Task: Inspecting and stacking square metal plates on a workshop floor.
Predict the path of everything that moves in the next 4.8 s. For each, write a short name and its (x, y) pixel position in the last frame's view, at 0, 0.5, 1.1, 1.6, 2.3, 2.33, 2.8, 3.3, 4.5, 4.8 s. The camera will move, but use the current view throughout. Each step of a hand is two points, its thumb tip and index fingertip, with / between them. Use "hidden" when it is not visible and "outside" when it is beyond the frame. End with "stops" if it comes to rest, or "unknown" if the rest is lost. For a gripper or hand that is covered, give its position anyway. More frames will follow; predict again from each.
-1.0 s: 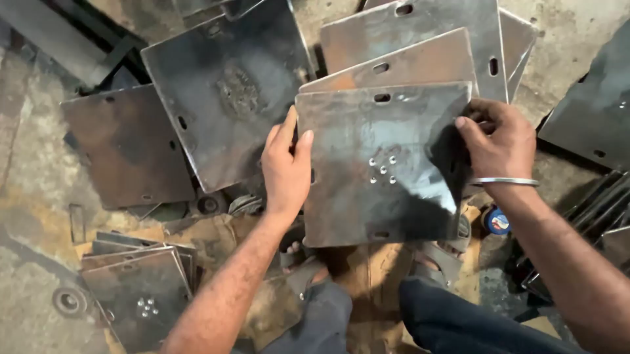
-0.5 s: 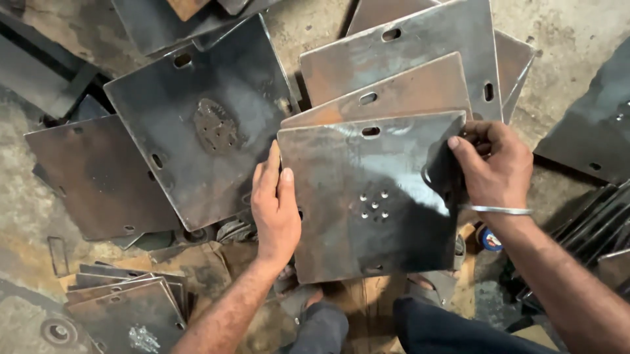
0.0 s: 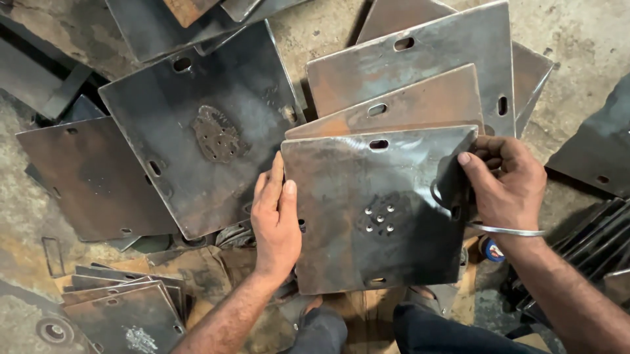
square steel plate with five center holes and edge slots: (379, 214) (379, 219) (380, 216) (365, 216) (358, 209) (359, 210) (364, 208) stops
left hand: (290, 185)/(280, 152) (292, 189)/(279, 153) (301, 192)/(284, 157) (358, 298)/(361, 284) (357, 299)/(365, 275) (357, 300)/(366, 276) (360, 300)/(369, 276) (278, 219)/(274, 217) (289, 215)/(273, 225) (290, 213)/(275, 222)
right hand: (465, 155)/(473, 144) (459, 155)/(468, 135) (387, 186)/(385, 147) (431, 196)/(442, 174) (428, 211)/(441, 187) (429, 212)/(441, 187) (420, 210)/(430, 181) (424, 207)/(437, 184) (446, 204)/(459, 186) (444, 203)/(459, 186)

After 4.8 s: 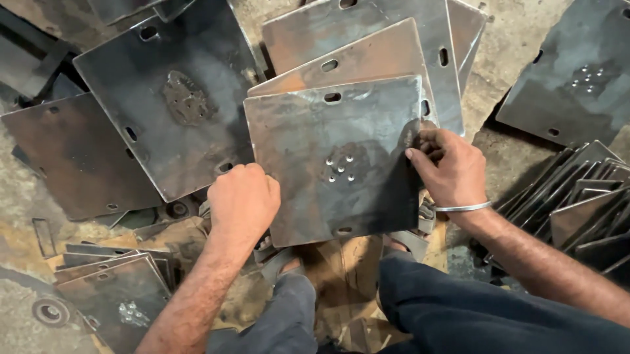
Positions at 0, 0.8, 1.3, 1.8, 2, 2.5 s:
square steel plate with five center holes and edge slots: (340, 165) (331, 166) (330, 174) (333, 180) (331, 174) (327, 152)
left hand: (268, 176)/(255, 186) (263, 193)/(248, 172) (277, 250)/(253, 212) (288, 270)/(257, 227) (291, 266)/(255, 220) (280, 239)/(252, 196)
right hand: (409, 154)/(422, 137) (398, 93)/(407, 69) (360, 105)/(356, 82) (334, 114)/(328, 85) (322, 114)/(315, 88) (329, 101)/(324, 77)

